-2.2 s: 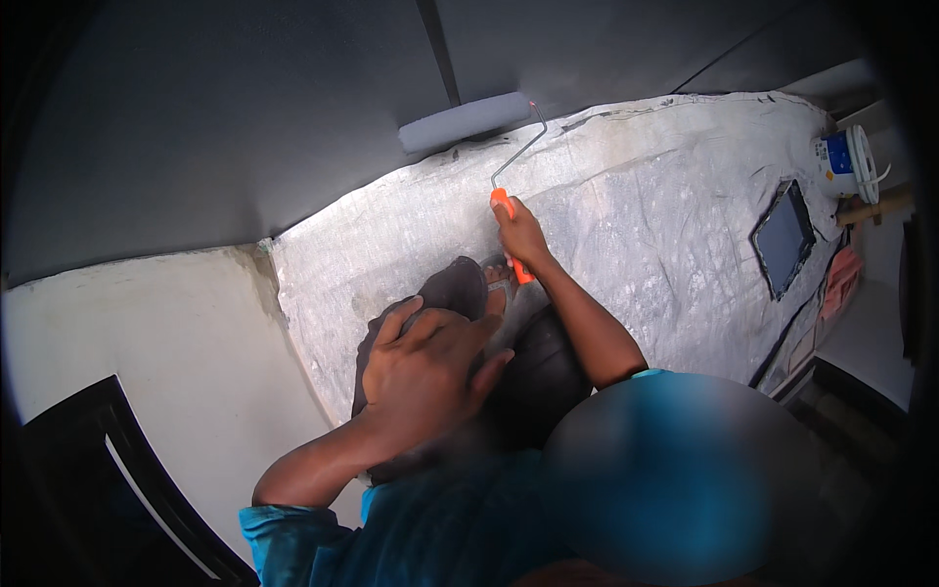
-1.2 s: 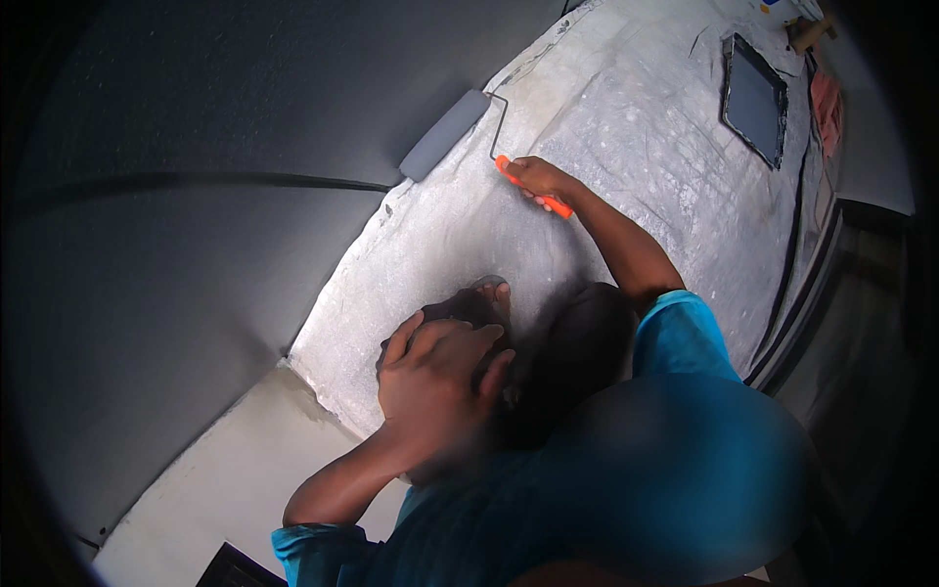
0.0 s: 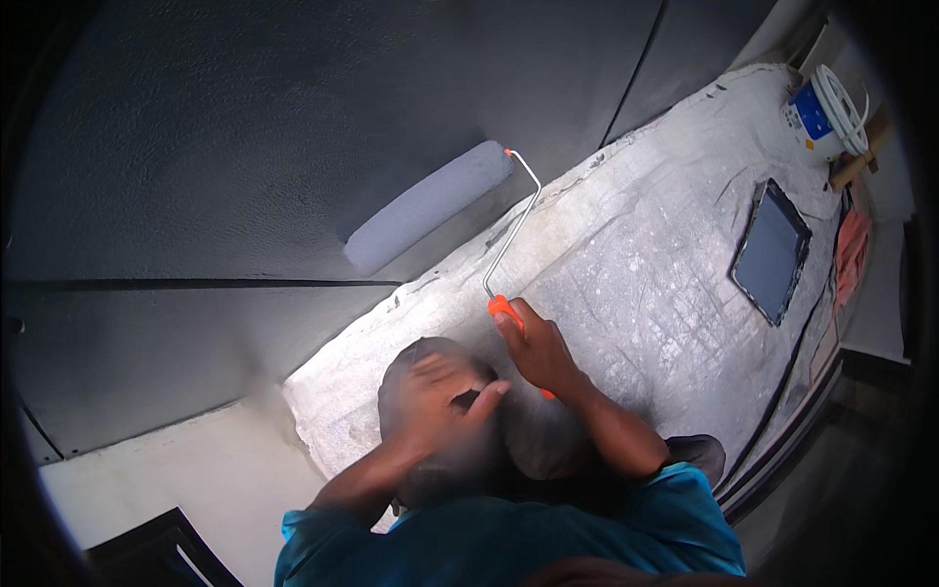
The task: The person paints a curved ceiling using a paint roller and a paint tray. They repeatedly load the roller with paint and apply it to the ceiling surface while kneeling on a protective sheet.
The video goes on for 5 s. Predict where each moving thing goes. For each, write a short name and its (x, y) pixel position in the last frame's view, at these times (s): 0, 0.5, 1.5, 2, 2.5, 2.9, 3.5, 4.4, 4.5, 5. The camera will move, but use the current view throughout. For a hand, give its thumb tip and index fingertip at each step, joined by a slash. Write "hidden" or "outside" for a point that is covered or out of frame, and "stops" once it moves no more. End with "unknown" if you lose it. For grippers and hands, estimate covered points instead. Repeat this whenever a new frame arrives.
paint roller with orange handle: (428, 205) (289, 118) (316, 95) (307, 80) hidden hidden (312, 55) outside outside (48, 199)
left hand: (506, 385)/(485, 391) (465, 496)/(463, 502) (437, 384)/(426, 376) (427, 383)/(416, 375) (416, 370)/(407, 363) (416, 365)/(408, 359) (429, 355)/(418, 348) stops
right hand: (496, 315)/(497, 313) (435, 281)/(439, 270) (450, 257)/(448, 273) (438, 254)/(440, 275) (318, 51)/(354, 135) (302, 59)/(348, 140) (444, 239)/(452, 258) unknown

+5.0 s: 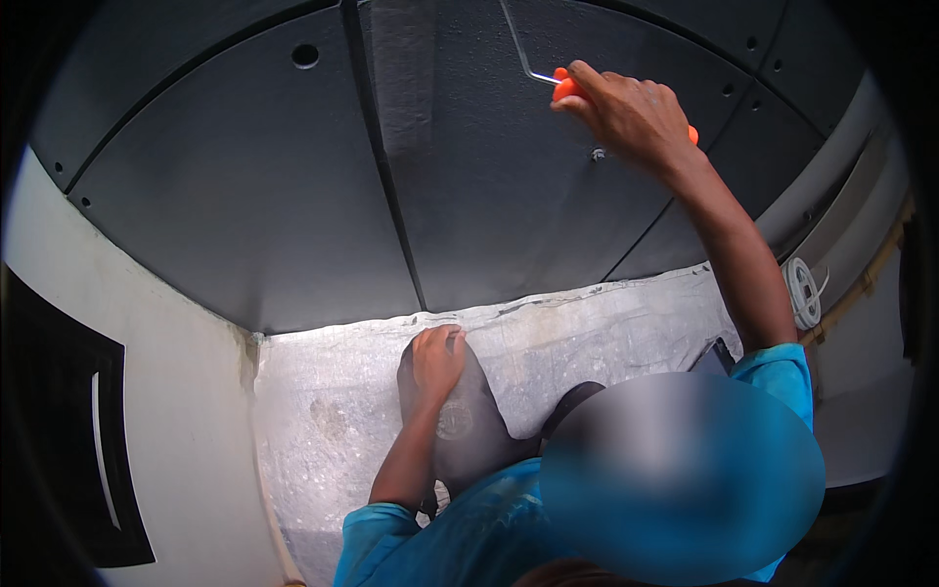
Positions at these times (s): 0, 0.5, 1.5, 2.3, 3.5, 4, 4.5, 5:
paint roller with orange handle: (403, 62) (369, 61) (661, 129) (638, 53) (674, 141) (627, 123) (640, 105) (682, 51)
left hand: (463, 335)/(457, 331) (467, 332)/(462, 328) (488, 332)/(482, 327) (531, 335)/(526, 324) (528, 326)/(525, 318) (523, 329)/(522, 320) stops
right hand: (560, 103)/(581, 86) (532, 100)/(552, 76) (671, 247)/(657, 258) (664, 167)/(649, 181) (679, 256)/(660, 259) (632, 219)/(619, 228) (648, 206)/(632, 219) (693, 161)/(667, 173)

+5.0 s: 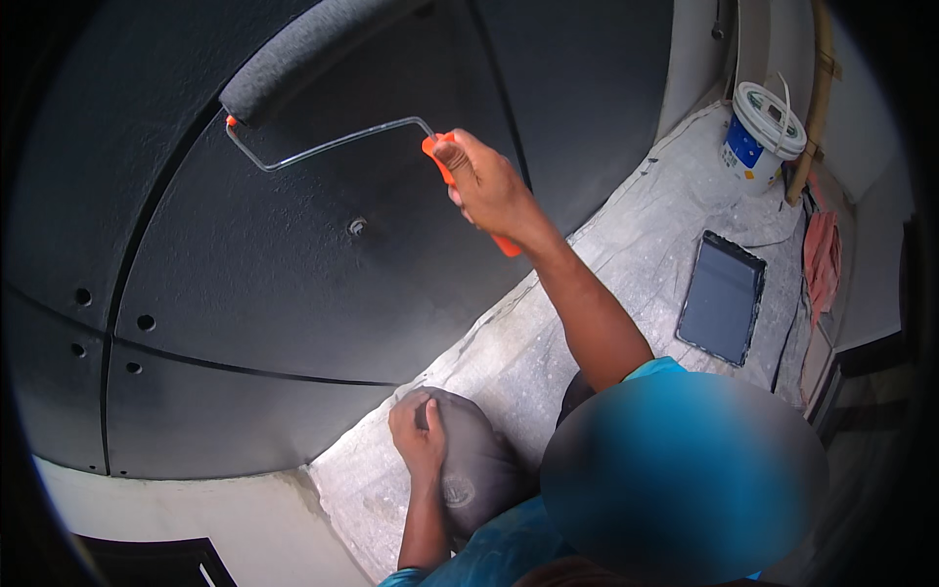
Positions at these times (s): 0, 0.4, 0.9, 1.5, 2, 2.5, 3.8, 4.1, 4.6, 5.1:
paint roller with orange handle: (317, 44) (428, 160) (351, 34) (410, 90) (499, 217) (476, 258) (418, 218) (454, 239) (465, 149) (448, 160)
right hand: (438, 147)/(445, 171) (485, 248)/(481, 267) (476, 132)/(480, 164) (499, 182)/(502, 212) (550, 294)/(557, 287) (532, 315)/(528, 315) (487, 299)/(476, 285) (513, 304)/(505, 302) (517, 242)/(501, 235) (513, 248)/(502, 235)

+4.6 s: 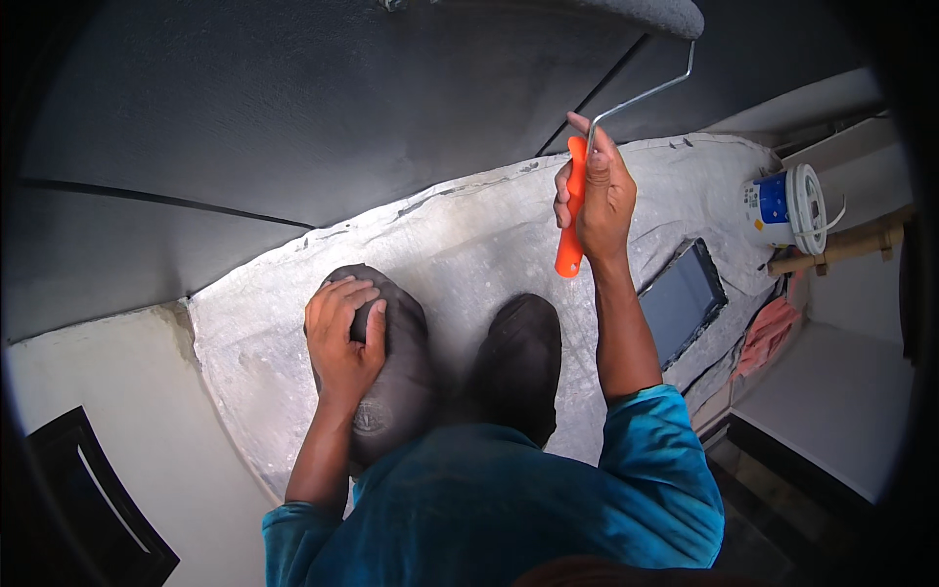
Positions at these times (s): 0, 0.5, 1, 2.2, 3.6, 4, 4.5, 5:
paint roller with orange handle: (602, 6) (566, 1) (561, 24) hidden (291, 106) (295, 107) (274, 89) (257, 63)
left hand: (378, 304)/(372, 293) (380, 304)/(376, 293) (382, 305)/(375, 293) (390, 308)/(383, 294) (309, 365)/(305, 361) (307, 358)/(304, 353) stops
right hand: (597, 149)/(565, 123) (584, 151)/(564, 123) (574, 171)/(565, 143) (753, 4)/outside (315, 245)/(330, 221) (314, 239)/(326, 219) (291, 239)/(304, 216) (278, 233)/(288, 210)

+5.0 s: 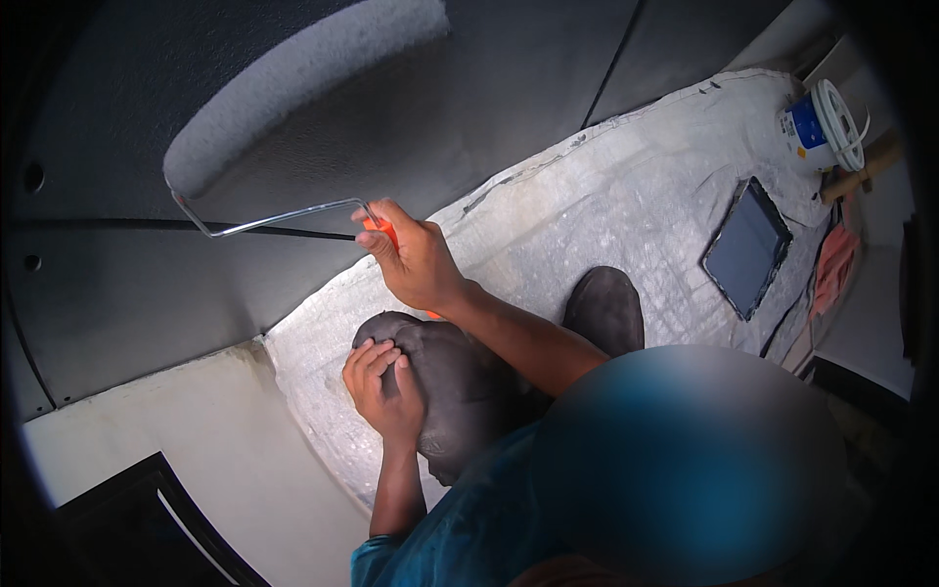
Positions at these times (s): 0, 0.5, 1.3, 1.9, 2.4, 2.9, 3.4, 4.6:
paint roller with orange handle: (296, 79) (293, 68) (371, 77) (467, 175) (476, 188) (458, 128) (470, 124) (484, 48)
right hand: (355, 233)/(359, 213) (361, 231)/(366, 210) (459, 194)/(459, 179) (492, 237)/(498, 239) (491, 237)/(499, 248) (496, 220)/(496, 215) (513, 215)/(514, 211) (546, 162)/(538, 160)

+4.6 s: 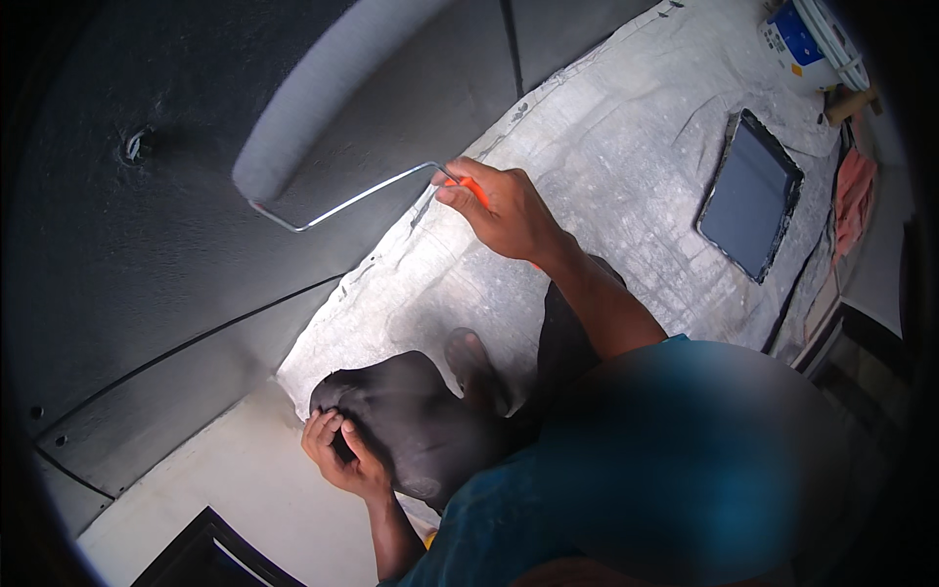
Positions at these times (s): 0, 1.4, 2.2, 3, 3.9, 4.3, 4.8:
paint roller with orange handle: (324, 79) (463, 120) (386, 38) (492, 134) (765, 206) (831, 214) (804, 190)
left hand: (344, 423)/(338, 417) (333, 414)/(328, 408) (337, 411)/(331, 405) (334, 407)/(327, 400) (392, 309)/(389, 304) (463, 286)/(466, 278) (506, 253)/(504, 240)
right hand: (439, 192)/(442, 181) (513, 187)/(527, 201) (499, 151)/(495, 154) (524, 177)/(539, 197) (713, 339)/(710, 334) (780, 338)/(791, 322) (769, 268)/(783, 254)

